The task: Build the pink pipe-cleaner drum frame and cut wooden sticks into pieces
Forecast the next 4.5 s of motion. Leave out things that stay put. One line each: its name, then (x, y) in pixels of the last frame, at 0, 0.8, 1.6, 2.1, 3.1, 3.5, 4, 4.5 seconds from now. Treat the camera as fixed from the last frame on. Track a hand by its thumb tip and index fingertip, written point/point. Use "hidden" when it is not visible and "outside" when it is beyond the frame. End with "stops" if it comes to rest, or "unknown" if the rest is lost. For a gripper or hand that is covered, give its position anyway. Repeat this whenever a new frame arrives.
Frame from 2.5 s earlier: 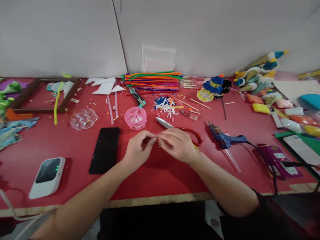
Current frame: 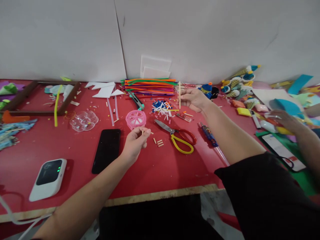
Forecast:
wooden stick: (146, 132) (145, 131) (145, 131) (142, 126) (153, 147) (154, 145) (154, 143) (155, 141)
long thin wooden stick: (180, 95) (185, 103) (169, 106) (161, 133) stops
left hand: (152, 131)/(146, 135) (150, 129)/(146, 133) (151, 129)/(147, 132) (145, 126)/(142, 128) (159, 136)/(159, 140) (163, 141)/(162, 144) (154, 135)/(154, 136) unknown
right hand: (177, 98)/(178, 96) (181, 104)/(182, 104) (169, 110)/(164, 103) (160, 134)/(160, 131) (157, 143)/(155, 136) (159, 146)/(156, 142) (162, 141)/(162, 145) (164, 149)/(161, 151)

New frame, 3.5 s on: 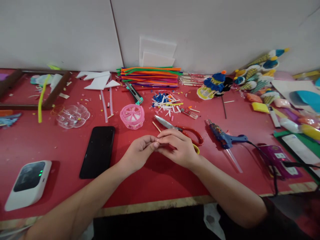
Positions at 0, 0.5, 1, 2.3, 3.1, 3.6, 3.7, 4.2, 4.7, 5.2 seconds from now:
wooden stick: (151, 148) (151, 146) (152, 144) (163, 138) (151, 131) (152, 134) (153, 134) (150, 136) (149, 132) (154, 134)
left hand: (163, 143)/(162, 147) (151, 136)/(152, 137) unknown
right hand: (158, 149)/(154, 145) (161, 144)/(161, 149) (163, 155)/(159, 156) (158, 147)/(160, 151) (157, 152)/(153, 143) (157, 154)/(148, 147) (158, 151)/(148, 146) (160, 150)/(156, 128) (159, 149)/(154, 141) (158, 151)/(155, 146)

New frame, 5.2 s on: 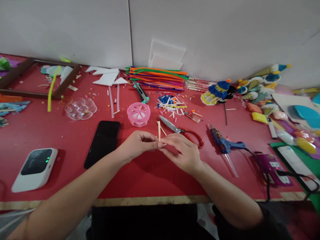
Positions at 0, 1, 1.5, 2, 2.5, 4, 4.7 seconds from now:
scissors with red and yellow handles: (179, 131) (179, 131) (179, 131) (178, 132) (198, 147) (192, 159) (189, 156)
wooden stick: (159, 131) (162, 130) (160, 132) (157, 127) (161, 134) (165, 139) (165, 138)
left hand: (165, 147)/(161, 146) (165, 149)/(161, 150) (167, 150)/(160, 151) (161, 140)/(157, 143) (166, 150)/(161, 151) (170, 159)/(166, 159) (169, 157)/(163, 157)
right hand: (162, 148)/(160, 143) (163, 150)/(157, 141) (162, 151)/(155, 141) (189, 147)/(187, 141) (197, 157)/(207, 158) (192, 175)/(203, 169) (191, 164)/(201, 169)

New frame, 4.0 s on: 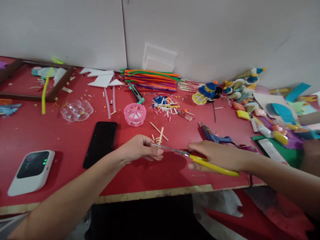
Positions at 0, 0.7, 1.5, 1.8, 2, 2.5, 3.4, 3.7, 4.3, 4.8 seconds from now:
scissors with red and yellow handles: (186, 154) (183, 152) (179, 147) (182, 138) (179, 143) (175, 143) (178, 143) (179, 144) (175, 139) (170, 138)
wooden stick: (161, 137) (161, 136) (160, 131) (164, 120) (164, 122) (161, 122) (164, 131) (165, 134) (161, 127) (155, 123)
left hand: (166, 154)/(162, 155) (165, 152)/(160, 153) (161, 144)/(157, 147) (151, 143)/(149, 145) (150, 144)/(146, 144) (156, 134)/(152, 132) (155, 138)/(154, 138) (156, 140)/(155, 140) (154, 136)/(152, 138) (150, 132)/(149, 133)
right hand: (186, 167)/(196, 162) (185, 159)/(194, 162) (184, 153)/(188, 156) (183, 148)/(189, 150) (180, 151)/(186, 154) (175, 152)/(180, 154) (181, 144)/(185, 145) (182, 144)/(185, 145) (176, 146)/(178, 139) (173, 144)/(176, 141)

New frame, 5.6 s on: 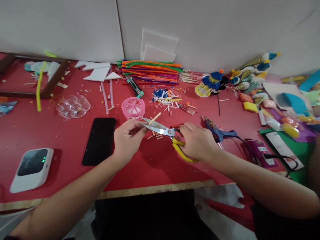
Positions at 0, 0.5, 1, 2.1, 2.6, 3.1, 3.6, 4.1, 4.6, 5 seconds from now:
scissors with red and yellow handles: (173, 133) (177, 135) (178, 136) (174, 134) (178, 137) (175, 134) (184, 131) (178, 126) (181, 128) (181, 128)
wooden stick: (154, 119) (157, 123) (160, 126) (156, 120) (163, 126) (160, 122) (145, 110) (161, 124) (156, 129) (156, 131)
left hand: (148, 127)/(148, 129) (150, 131)/(151, 132) (153, 133)/(153, 134) (150, 131)/(150, 134) (156, 136)/(156, 140) (154, 133)/(154, 135) (145, 121)/(143, 124) (152, 131)/(152, 132) (145, 133)/(147, 135) (150, 136)/(149, 136)
right hand: (175, 138)/(179, 134) (177, 139)/(184, 137) (179, 139)/(185, 137) (176, 142)/(180, 138) (180, 143)/(183, 136) (173, 143)/(179, 135) (180, 140)/(192, 142) (181, 133)/(176, 129) (161, 129)/(156, 129) (161, 131)/(156, 133)

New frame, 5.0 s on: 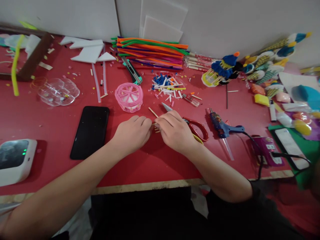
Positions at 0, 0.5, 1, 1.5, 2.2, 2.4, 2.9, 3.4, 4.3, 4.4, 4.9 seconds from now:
wooden stick: (154, 124) (155, 126) (155, 123) (156, 124) (158, 125) (150, 114) (140, 112) (144, 109) (156, 133) stops
short wooden stick piece: (147, 130) (147, 130) (147, 130) (147, 130) (147, 130) (147, 130) (147, 130) (150, 129) (158, 125) stops
left hand: (147, 129)/(145, 129) (147, 130)/(146, 132) (148, 128)/(148, 130) (142, 123)/(141, 121) (150, 126)/(153, 123) (149, 119)/(152, 117) (149, 116)/(147, 112) (146, 112)/(145, 106) (164, 131)/(160, 134) (164, 131)/(160, 133) (161, 129)/(159, 131)
right hand: (159, 124)/(154, 126) (164, 129)/(158, 131) (163, 127)/(156, 130) (176, 115)/(161, 110) (159, 127)/(156, 119) (165, 118)/(162, 115) (151, 133)/(149, 126) (148, 132)/(147, 135) (160, 128)/(163, 111) (160, 128)/(163, 113) (161, 128)/(162, 115)

